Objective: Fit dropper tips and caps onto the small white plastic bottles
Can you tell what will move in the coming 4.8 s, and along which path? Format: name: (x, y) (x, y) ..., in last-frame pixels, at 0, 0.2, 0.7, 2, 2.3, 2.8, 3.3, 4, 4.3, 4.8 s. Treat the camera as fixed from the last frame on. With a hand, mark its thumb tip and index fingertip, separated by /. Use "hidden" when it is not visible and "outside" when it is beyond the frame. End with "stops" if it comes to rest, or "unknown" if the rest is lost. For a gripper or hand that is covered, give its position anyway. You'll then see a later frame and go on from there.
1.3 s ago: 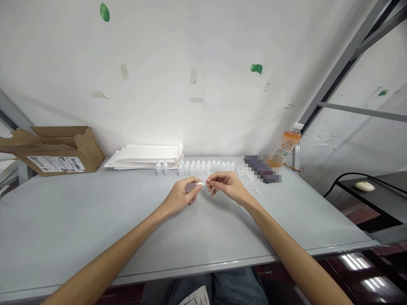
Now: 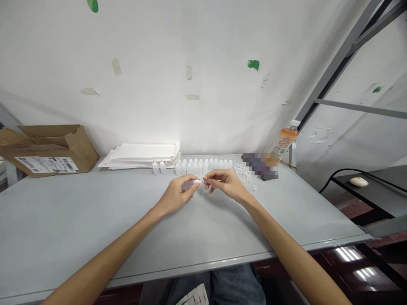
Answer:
small white plastic bottle with dropper tip: (191, 183) (191, 183) (191, 183) (193, 189) (195, 184) (188, 188) (144, 179) (148, 170) stops
left hand: (200, 184)/(200, 183) (200, 183)/(200, 183) (199, 183)/(200, 182) (200, 189)/(201, 191) (199, 185)/(204, 184) (192, 192)/(193, 190) (151, 182)/(147, 180) (151, 174)/(150, 170) (149, 176)/(146, 167) (186, 169)/(176, 183)
right hand: (206, 180)/(203, 182) (206, 180)/(203, 182) (205, 181)/(203, 184) (200, 189)/(203, 189) (205, 183)/(206, 182) (202, 185)/(200, 181) (207, 176)/(207, 181) (211, 172)/(211, 179) (215, 169)/(214, 175) (220, 169)/(216, 167)

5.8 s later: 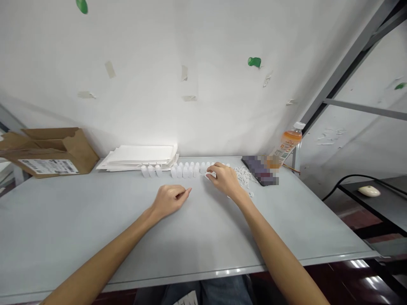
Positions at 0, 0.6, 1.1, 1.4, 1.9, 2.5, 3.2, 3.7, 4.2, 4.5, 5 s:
small white plastic bottle: (210, 174) (208, 180) (197, 186) (191, 190) (188, 188) (186, 192) (187, 193) (188, 195) stops
thin white plastic cap tether: hidden (248, 192) (248, 192) (248, 192) (248, 192) (248, 192) (248, 192) (249, 195) (236, 167) (209, 180) (207, 181)
left hand: (188, 189)/(178, 201) (188, 188)/(179, 200) (188, 189)/(192, 180) (187, 189)/(191, 185) (189, 192)/(192, 187) (187, 195)/(190, 190) (188, 196)/(192, 191) (190, 198)/(193, 192) (192, 198)/(196, 191) (194, 197)/(198, 188) (194, 197)/(199, 188)
right hand: (209, 174)/(207, 173) (211, 182)/(213, 184) (201, 190)/(205, 191) (194, 192)/(196, 190) (191, 181)/(191, 186) (243, 177)/(244, 181) (252, 195)/(251, 194) (252, 199)/(252, 197) (230, 167)/(229, 171) (203, 183)/(203, 186) (200, 183)/(201, 187)

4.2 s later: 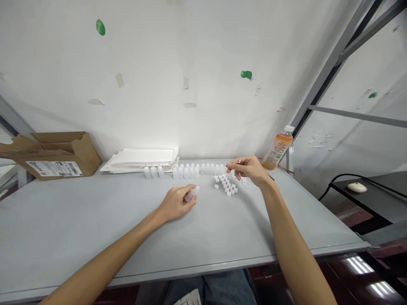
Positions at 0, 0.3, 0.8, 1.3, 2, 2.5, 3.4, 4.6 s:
small white plastic bottle: (191, 194) (193, 192) (192, 193) (194, 193) (190, 190) (189, 187) (189, 186) (188, 182)
thin white plastic cap tether: (234, 165) (210, 178) (207, 179) (207, 179) (205, 180) (202, 182) (201, 184) (199, 180)
left hand: (193, 196)/(197, 190) (195, 195)/(199, 187) (195, 195)/(200, 187) (195, 196)/(200, 189) (194, 192)/(198, 181) (193, 188)/(197, 185) (191, 190)/(194, 183) (191, 182)/(190, 174)
right hand: (228, 165)/(228, 170) (204, 179)/(204, 183) (201, 180)/(201, 184) (200, 180)/(199, 184) (198, 185)/(199, 186) (196, 187)/(196, 186) (195, 186)/(195, 185) (195, 181)/(194, 179)

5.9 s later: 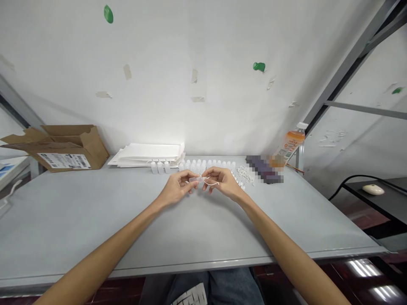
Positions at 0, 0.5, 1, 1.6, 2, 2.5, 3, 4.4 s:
thin white plastic cap tether: (210, 183) (210, 185) (208, 190) (201, 184) (201, 180) stops
left hand: (200, 182)/(200, 179) (201, 184)/(199, 181) (200, 185)/(200, 183) (195, 184)/(200, 183) (190, 183)/(201, 182) (199, 177)/(201, 173) (199, 181)/(200, 176) (199, 177)/(203, 172)

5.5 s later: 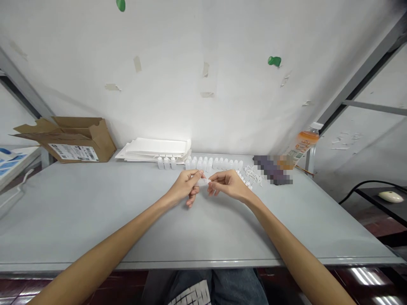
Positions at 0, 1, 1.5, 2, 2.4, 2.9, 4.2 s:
thin white plastic cap tether: (211, 182) (215, 191) (217, 181) (213, 179) (213, 179) (212, 179) (215, 182)

